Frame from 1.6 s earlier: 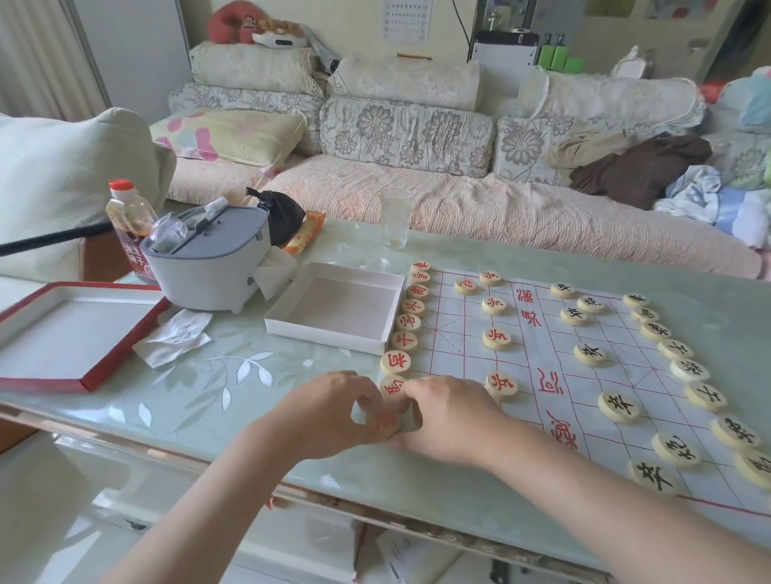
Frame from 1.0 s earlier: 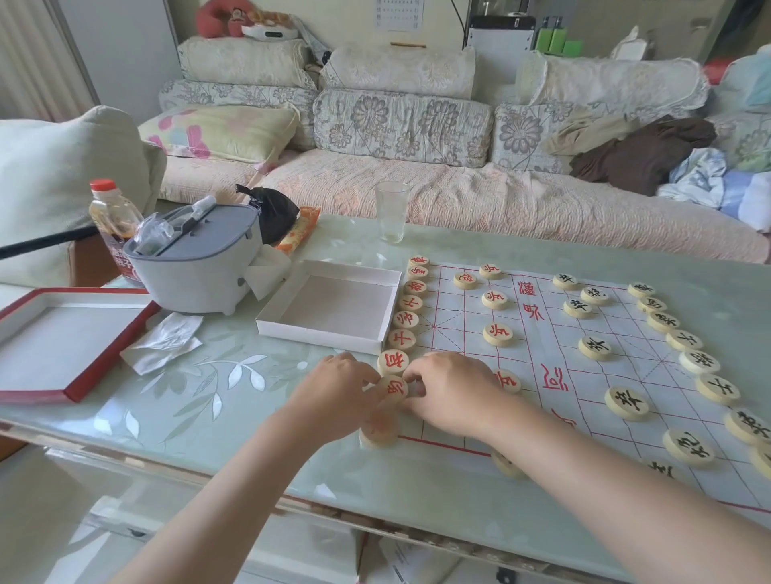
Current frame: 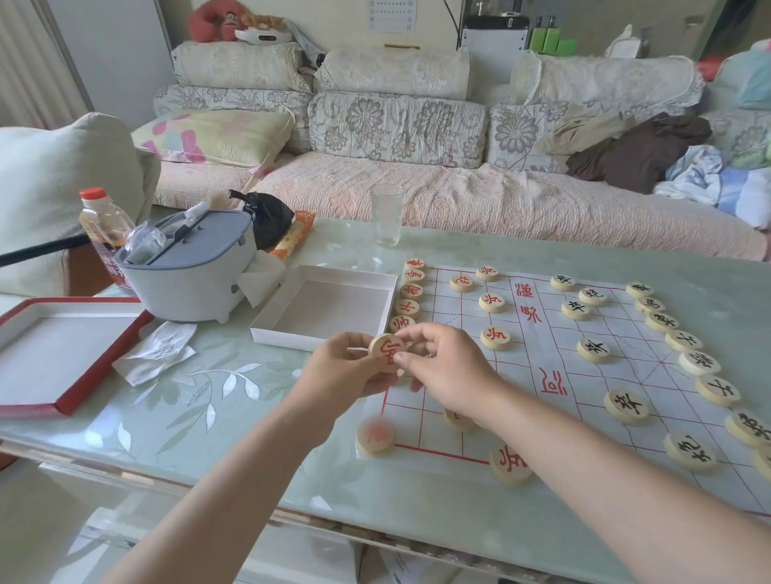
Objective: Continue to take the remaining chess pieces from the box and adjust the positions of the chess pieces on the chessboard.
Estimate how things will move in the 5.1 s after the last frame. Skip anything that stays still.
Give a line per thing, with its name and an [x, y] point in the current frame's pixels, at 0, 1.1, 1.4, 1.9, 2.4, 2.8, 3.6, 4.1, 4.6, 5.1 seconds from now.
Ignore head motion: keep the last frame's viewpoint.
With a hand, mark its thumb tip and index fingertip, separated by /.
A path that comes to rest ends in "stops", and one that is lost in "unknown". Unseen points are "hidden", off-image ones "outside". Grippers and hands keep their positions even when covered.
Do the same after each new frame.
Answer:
white shallow cardboard box: [328, 308] [328, 308] [328, 308] [327, 308] [308, 304] stops
red horse chess piece: [387, 349] [387, 396] [384, 392] [382, 397] stops
left hand: [394, 356]/[383, 350] [368, 387]/[373, 380] [370, 390]/[378, 387] [359, 345]/[367, 327] [334, 333]/[353, 320] [370, 359]/[378, 351] [373, 368]/[376, 348] [375, 397]/[378, 385] [375, 346]/[385, 339] [381, 338]/[395, 337]
right hand: [395, 354]/[391, 342] [378, 403]/[389, 381] [384, 401]/[388, 389] [404, 358]/[403, 351] [397, 362]/[396, 354] [399, 368]/[396, 357] [397, 369]/[390, 358] [397, 395]/[386, 385] [414, 340]/[408, 332] [405, 348]/[406, 343]

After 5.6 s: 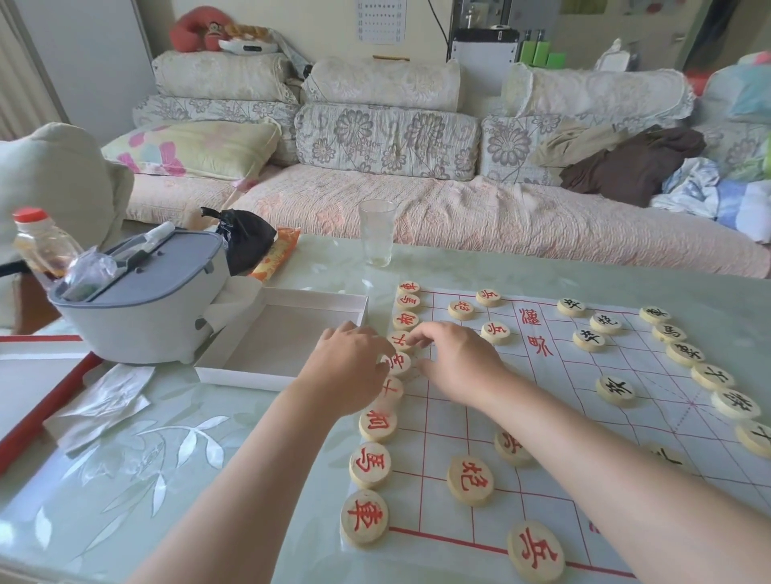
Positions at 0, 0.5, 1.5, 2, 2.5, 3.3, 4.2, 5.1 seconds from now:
red general chess piece: [396, 362] [395, 361] [390, 330] [401, 360] [394, 362] stops
left hand: [390, 355]/[400, 345] [385, 350]/[384, 355] [387, 317]/[388, 312] [374, 346]/[389, 341] [374, 353]/[401, 348] [356, 338]/[374, 313] [382, 331]/[397, 311] [378, 307]/[393, 293]
right hand: [421, 359]/[405, 342] [400, 368]/[401, 352] [387, 342]/[390, 317] [398, 368]/[401, 346] [393, 368]/[397, 356] [406, 339]/[384, 327] [402, 337]/[411, 329] [426, 317]/[408, 303]

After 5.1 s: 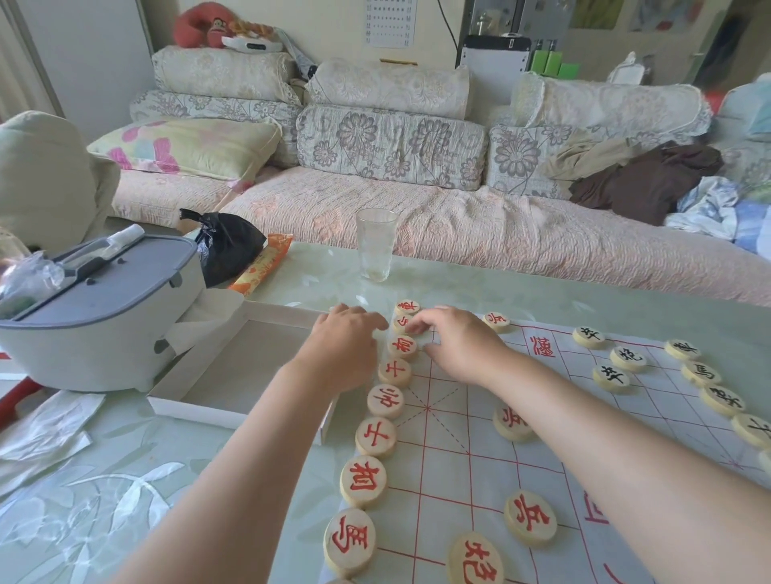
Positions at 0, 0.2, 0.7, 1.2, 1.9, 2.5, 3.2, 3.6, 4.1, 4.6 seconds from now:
red elephant chess piece: [401, 346] [402, 345] [408, 296] [403, 310] [403, 344] stops
red chariot chess piece: [407, 308] [407, 308] [407, 308] [407, 308] [407, 308] [407, 308] [407, 308] [408, 305] [412, 275] [397, 275]
left hand: [371, 333]/[389, 316] [365, 316]/[379, 309] [397, 301]/[397, 299] [387, 295]/[395, 300] [395, 337]/[404, 331] [382, 315]/[390, 304] [393, 310]/[404, 301] [391, 299]/[393, 293] [406, 281]/[395, 275] [396, 267]/[400, 271]
right hand: [426, 345]/[405, 328] [417, 346]/[378, 329] [397, 307]/[403, 285] [398, 324]/[400, 303] [405, 355]/[411, 341] [421, 322]/[419, 320] [418, 307]/[410, 308] [418, 306]/[391, 286] [405, 286]/[410, 268] [408, 288]/[393, 259]

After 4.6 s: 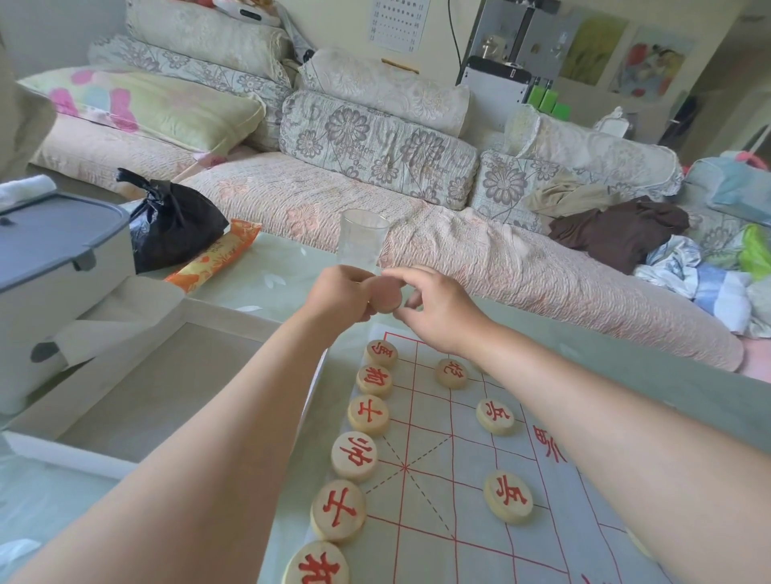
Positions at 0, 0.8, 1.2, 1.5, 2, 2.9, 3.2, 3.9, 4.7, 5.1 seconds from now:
red chariot chess piece: [383, 293] [391, 329] stops
left hand: [385, 283]/[388, 289] [361, 325]/[377, 313] [366, 335]/[390, 326] [376, 322]/[390, 304] [522, 359]/[536, 351] [555, 386]/[567, 371] [555, 385]/[572, 369] [584, 407]/[598, 407] [599, 450]/[606, 436] [599, 453]/[607, 427]
right hand: [395, 310]/[382, 273] [386, 337]/[391, 327] [390, 339]/[392, 315] [416, 328]/[412, 300] [593, 360]/[572, 339] [575, 392]/[579, 357] [568, 390]/[568, 360] [630, 414]/[607, 399] [608, 466]/[596, 430] [612, 467]/[600, 425]

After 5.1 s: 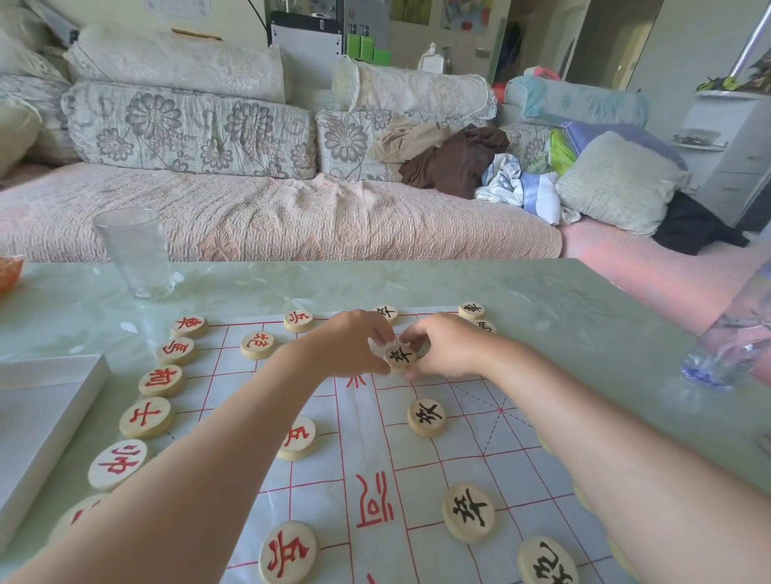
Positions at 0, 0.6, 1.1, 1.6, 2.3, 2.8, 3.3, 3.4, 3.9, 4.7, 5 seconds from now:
black soldier chess piece: [469, 509] [469, 509] [469, 509] [469, 509] [469, 509] [466, 521] [470, 532] [470, 539] [459, 518] stops
left hand: [389, 367]/[394, 342] [404, 403]/[408, 373] [417, 426]/[416, 390] [422, 435]/[414, 391] [427, 452]/[429, 404] [465, 560]/[454, 483] [452, 560]/[441, 474] [466, 583]/[457, 502] outside outside/[501, 568] outside
right hand: [403, 374]/[398, 342] [441, 414]/[421, 379] [427, 435]/[417, 408] [432, 440]/[428, 426] [471, 453]/[442, 432] [487, 544]/[458, 503] [513, 526]/[469, 475] [525, 582]/[489, 538] outside outside/[568, 546] outside/[517, 520]

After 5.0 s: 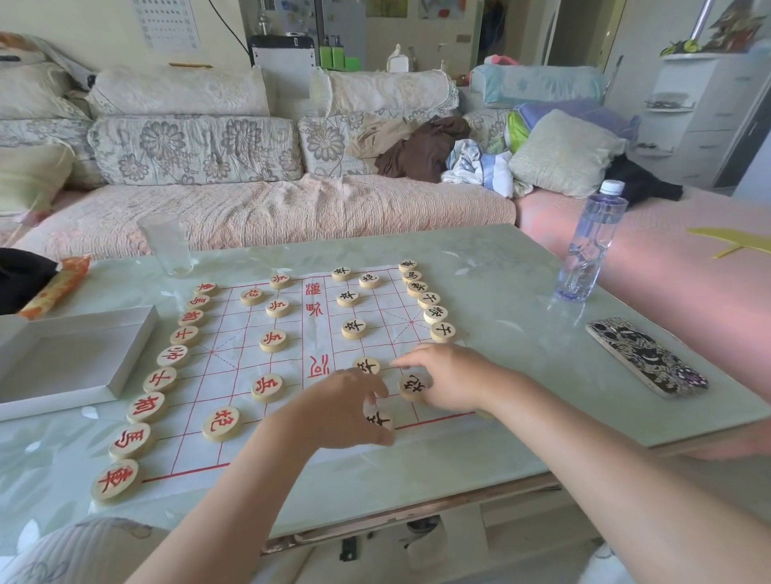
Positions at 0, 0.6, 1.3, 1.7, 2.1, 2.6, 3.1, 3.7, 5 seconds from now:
black soldier chess piece: [379, 423] [378, 423] [380, 440] hidden hidden hidden hidden hidden hidden
left hand: [395, 431]/[391, 392] [387, 443]/[387, 400] [348, 296]/[348, 285] [350, 305]/[342, 280] [355, 306]/[346, 282] [355, 301]/[346, 286] [372, 266]/[375, 253] [392, 269]/[394, 258] [404, 283]/[402, 273]
right hand: [411, 386]/[391, 361] [399, 394]/[401, 384] [388, 291]/[382, 278] [362, 280]/[380, 272] [364, 282]/[360, 271] [363, 283]/[366, 276] [420, 252]/[414, 245] [415, 266]/[416, 256] [420, 277]/[417, 268]

